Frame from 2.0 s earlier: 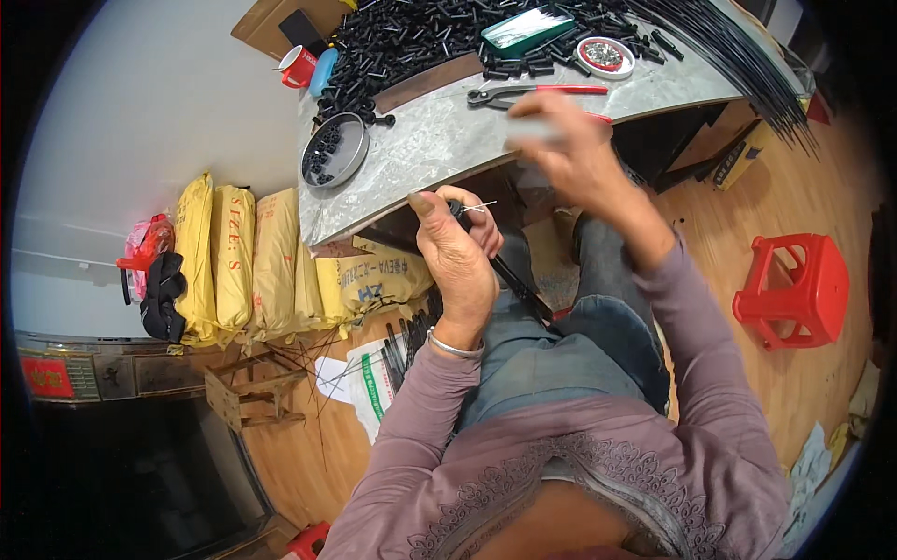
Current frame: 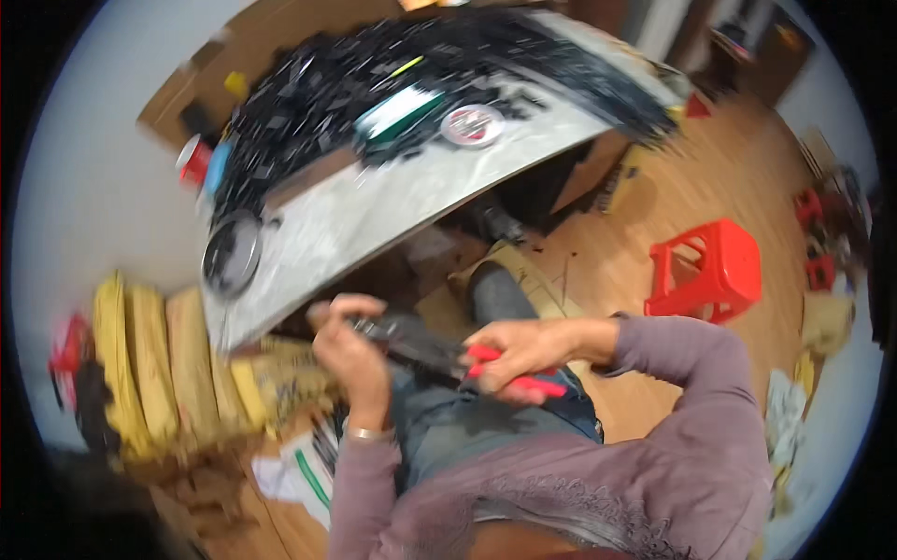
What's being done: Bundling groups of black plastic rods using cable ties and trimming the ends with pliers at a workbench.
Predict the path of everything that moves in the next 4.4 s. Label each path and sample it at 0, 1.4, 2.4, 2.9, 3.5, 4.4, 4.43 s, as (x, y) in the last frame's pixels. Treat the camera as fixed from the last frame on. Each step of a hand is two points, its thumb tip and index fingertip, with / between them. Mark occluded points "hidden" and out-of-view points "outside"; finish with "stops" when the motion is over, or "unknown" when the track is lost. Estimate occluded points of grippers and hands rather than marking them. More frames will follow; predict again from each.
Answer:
red-handled pliers: (455, 360) (431, 369) (423, 354) (456, 142) (452, 90) (350, 252) (347, 259)
bundle of black rods: (409, 350) (393, 375) (397, 368) (400, 361) (394, 349) (372, 343) (373, 343)
left hand: (333, 310)/(370, 310) (339, 310)/(403, 322) (345, 291)/(413, 324) (312, 303)/(378, 305) (315, 299)/(380, 300) (337, 324)/(353, 280) (338, 323)/(351, 281)
right hand: (478, 387)/(488, 382) (484, 370)/(491, 385) (469, 358)/(500, 373) (482, 153)/(478, 142) (474, 110)/(481, 110) (354, 277)/(359, 280) (355, 276)/(358, 278)

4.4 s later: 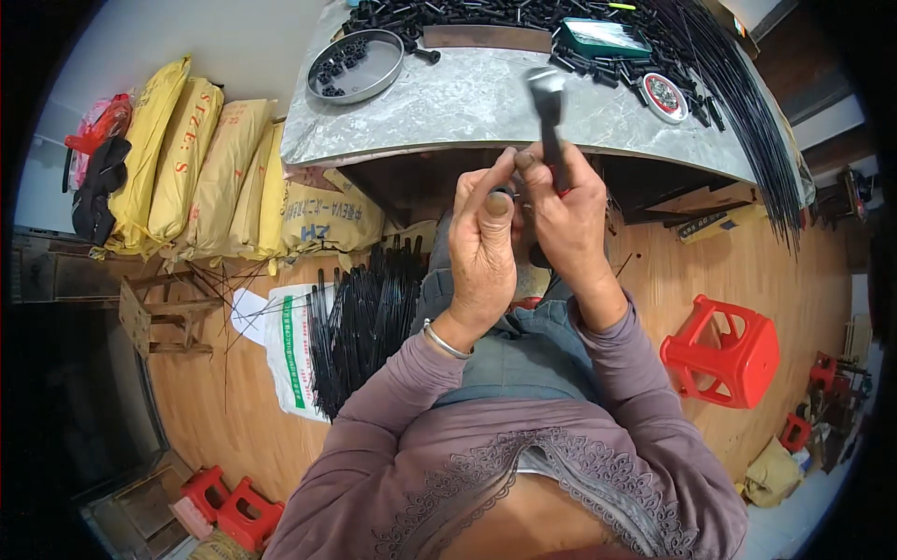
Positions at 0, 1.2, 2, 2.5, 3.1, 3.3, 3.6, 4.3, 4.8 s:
red-handled pliers: (552, 137) (547, 156) (526, 159) (553, 252) (572, 256) (581, 250) (579, 247) (587, 92) (617, 103)
bundle of black rods: (513, 238) (498, 241) (489, 258) (492, 268) (497, 277) (501, 284) (510, 283) hidden hidden
left hand: (496, 196)/(515, 161) (477, 183)/(510, 164) (459, 170)/(508, 174) (467, 157)/(521, 201) (478, 157)/(516, 202) (487, 160)/(519, 204) (496, 160)/(534, 206) (279, 209)/(278, 209) (368, 265)/(348, 258)
right hand: (523, 158)/(518, 162) (518, 183)/(509, 187) (519, 198)/(503, 189) (568, 287)/(548, 275) (580, 278)/(579, 279) (584, 280)/(586, 282) (578, 278)/(583, 273) (579, 109)/(598, 90) (690, 56)/(702, 64)

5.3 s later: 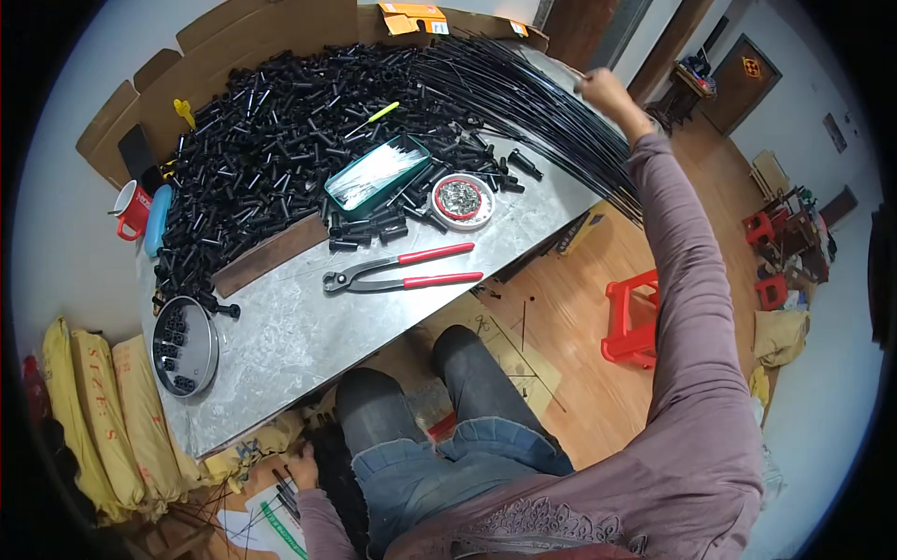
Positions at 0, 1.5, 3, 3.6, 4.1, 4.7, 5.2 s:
bundle of black rods: (596, 92) (618, 19) (155, 179) (224, 255) (255, 270) (257, 433) (302, 321)
left hand: (306, 446)/(301, 441) (335, 442)/(336, 439) (119, 52)/(158, 57) (112, 133)/(190, 125) (184, 164)/(224, 147) (260, 489)/(290, 431) (333, 339)/(349, 325)
right hand: (576, 83)/(583, 84) (578, 7)/outside (209, 273)/(229, 295) (308, 377)/(312, 366) (363, 383)/(354, 384) (275, 399)/(248, 393) (284, 255)/(250, 217)

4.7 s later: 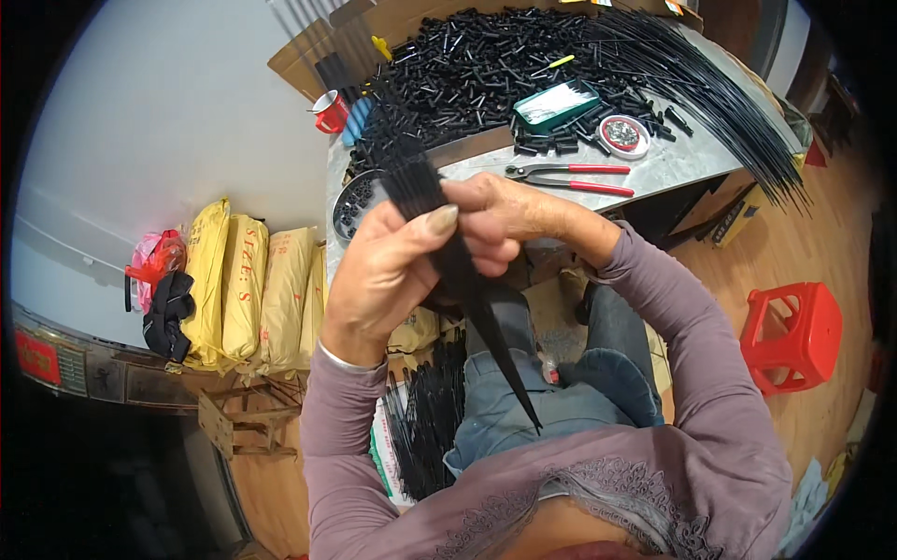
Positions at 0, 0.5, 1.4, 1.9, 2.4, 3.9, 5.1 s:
bundle of black rods: (435, 224) (488, 190) (477, 199) (481, 192) (480, 195) (489, 193) (489, 200)
thin silver wire tie: hidden hidden hidden (541, 113) (496, 113) (492, 118) (471, 128)
left hand: (438, 208)/(475, 192) (510, 207)/(525, 204) (461, 138)/(475, 132) (479, 132)/(492, 128) (472, 129)/(489, 120) (495, 139)/(512, 132) (505, 165)/(502, 149)
right hand: (452, 226)/(430, 220) (485, 135)/(459, 111) (514, 137)/(498, 122) (554, 100)/(556, 95) (516, 118)/(516, 109) (516, 118)/(501, 108) (482, 133)/(489, 117)

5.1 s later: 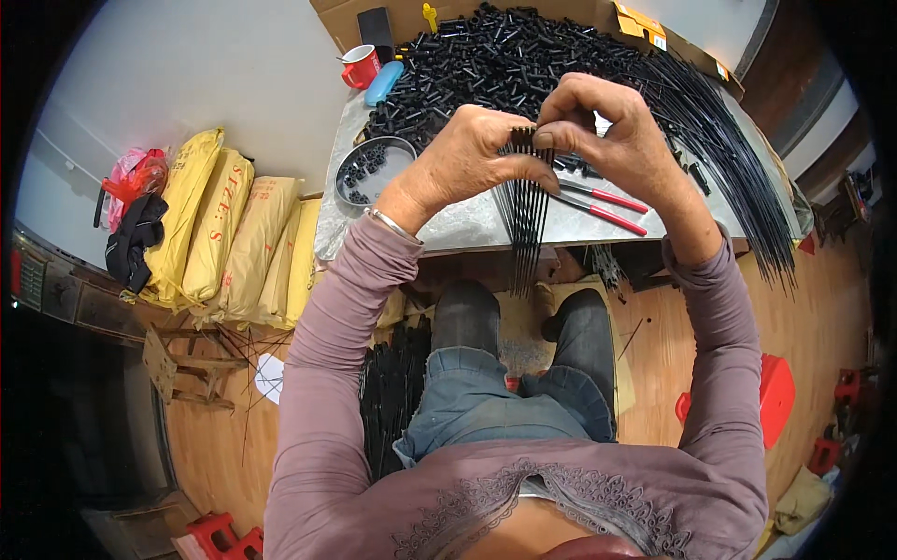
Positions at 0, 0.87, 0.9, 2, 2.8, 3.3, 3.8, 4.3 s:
bundle of black rods: (526, 207) (520, 217) (518, 216) (523, 223) (520, 225) stops
thin silver wire tie: (533, 130) (512, 136) (506, 134) (574, 132) (588, 149) (596, 160) (598, 153) (601, 150)
left hand: (549, 177)/(550, 159) (541, 252)/(527, 178) (542, 251)/(526, 176) (535, 263)/(518, 190) unknown
right hand: (542, 139)/(553, 126) (525, 134)/(526, 132) (525, 134)/(525, 132) (607, 111)/(608, 108) (534, 130)/(526, 125) (531, 131)/(523, 126) (535, 130)/(527, 126) (531, 124)/(525, 121)

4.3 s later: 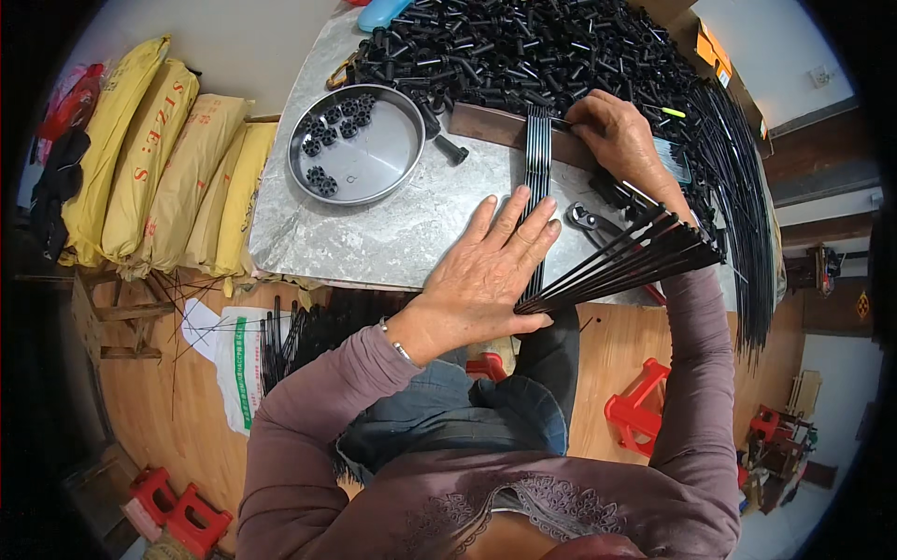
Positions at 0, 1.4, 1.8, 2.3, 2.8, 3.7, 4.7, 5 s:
thin silver wire tie: (676, 217) (694, 225) (702, 225) (702, 251) (663, 272) hidden (608, 278) (599, 261)
right hand: (582, 125)/(575, 117) (571, 117)/(571, 111) (566, 116)/(564, 108) (569, 118)/(564, 109) (567, 122)/(553, 111) (563, 118)/(552, 111) (579, 114)/(575, 111) (576, 114)/(570, 108)

